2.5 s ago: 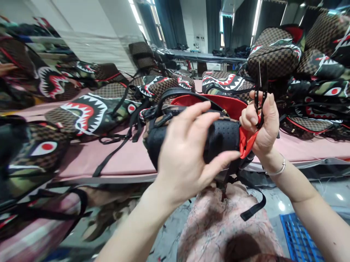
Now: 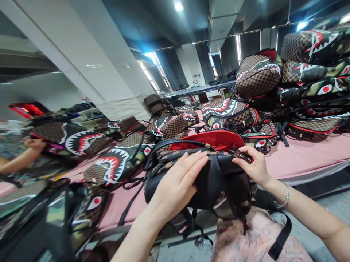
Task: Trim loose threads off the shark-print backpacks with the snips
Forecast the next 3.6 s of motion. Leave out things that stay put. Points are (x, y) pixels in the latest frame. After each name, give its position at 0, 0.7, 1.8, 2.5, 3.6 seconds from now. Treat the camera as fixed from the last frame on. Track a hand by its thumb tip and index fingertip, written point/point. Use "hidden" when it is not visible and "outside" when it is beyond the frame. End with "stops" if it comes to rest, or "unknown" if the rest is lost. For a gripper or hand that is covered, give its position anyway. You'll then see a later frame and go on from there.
shark-print checkered backpack: (200, 173) (203, 173) (204, 172) (203, 171) (205, 168)
black thread snips: (242, 155) (211, 192) (227, 145) (226, 140) (227, 148)
red cloth scrap: hidden (252, 230) (251, 170) (253, 170) hidden
left hand: (188, 178)/(208, 161) (203, 135)/(203, 132) (206, 137)/(206, 129) (216, 145)/(216, 146) (216, 141)/(216, 144)
right hand: (233, 160)/(236, 155) (211, 207)/(204, 180) (221, 147)/(219, 151) (220, 143)/(221, 144) (227, 150)/(228, 150)

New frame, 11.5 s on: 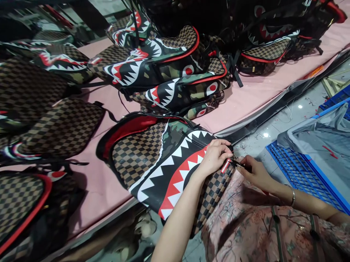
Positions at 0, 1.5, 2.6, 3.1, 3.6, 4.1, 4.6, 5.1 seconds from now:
shark-print checkered backpack: (168, 167) (169, 170) (168, 171) (169, 171) (166, 173) (164, 174) stops
black thread snips: (240, 164) (240, 176) (241, 153) (236, 153) (231, 159) (230, 163) (236, 146) (233, 148)
left hand: (232, 153)/(231, 156) (220, 175)/(222, 172) (240, 199)/(250, 188) (228, 203)/(234, 198) (224, 206)/(230, 202) (225, 208)/(230, 204) (228, 203)/(233, 197) (225, 203)/(230, 199)
right hand: (240, 168)/(241, 167) (239, 180)/(235, 174) (242, 155)/(238, 152) (238, 154)/(235, 153) (233, 157)/(230, 159) (232, 163)/(228, 165) (238, 149)/(237, 148) (236, 149)/(235, 148)

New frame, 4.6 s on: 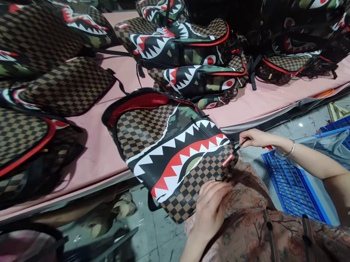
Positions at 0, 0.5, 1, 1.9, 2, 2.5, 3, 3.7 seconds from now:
black thread snips: (241, 144) (238, 145) (236, 148) (235, 148) (235, 148) (234, 149) stops
red cloth scrap: (269, 148) (267, 148) (262, 150) (260, 150) (260, 151) (258, 153) stops
left hand: (225, 195)/(233, 190) (223, 195)/(230, 191) (223, 195)/(228, 191) (221, 195)/(227, 191) (221, 194)/(227, 191) (221, 194)/(227, 190) (218, 196)/(224, 193) (219, 196)/(225, 192)
right hand: (242, 147)/(241, 146) (241, 147)/(240, 146) (238, 151)/(236, 149) (237, 152)/(235, 150) (236, 153)/(233, 151) (234, 154)/(233, 152) stops

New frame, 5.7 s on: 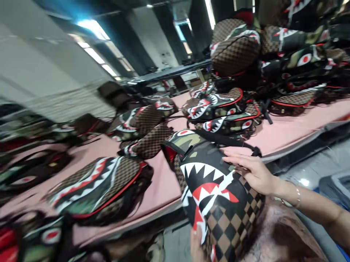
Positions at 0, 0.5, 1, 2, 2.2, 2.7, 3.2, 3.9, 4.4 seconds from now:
shark-print checkered backpack: (216, 193) (209, 189) (205, 187) (199, 190) stops
black thread snips: (238, 168) (228, 192) (219, 211) (208, 228) (210, 227) (207, 233) (210, 239) (210, 228) (201, 235)
right hand: (238, 170)/(221, 160) outside (217, 217)/(218, 210) (211, 226)/(209, 225) (212, 224)/(213, 225) (211, 226)/(208, 230) outside/(196, 238) (211, 234)/(206, 228) (202, 233)/(200, 234)

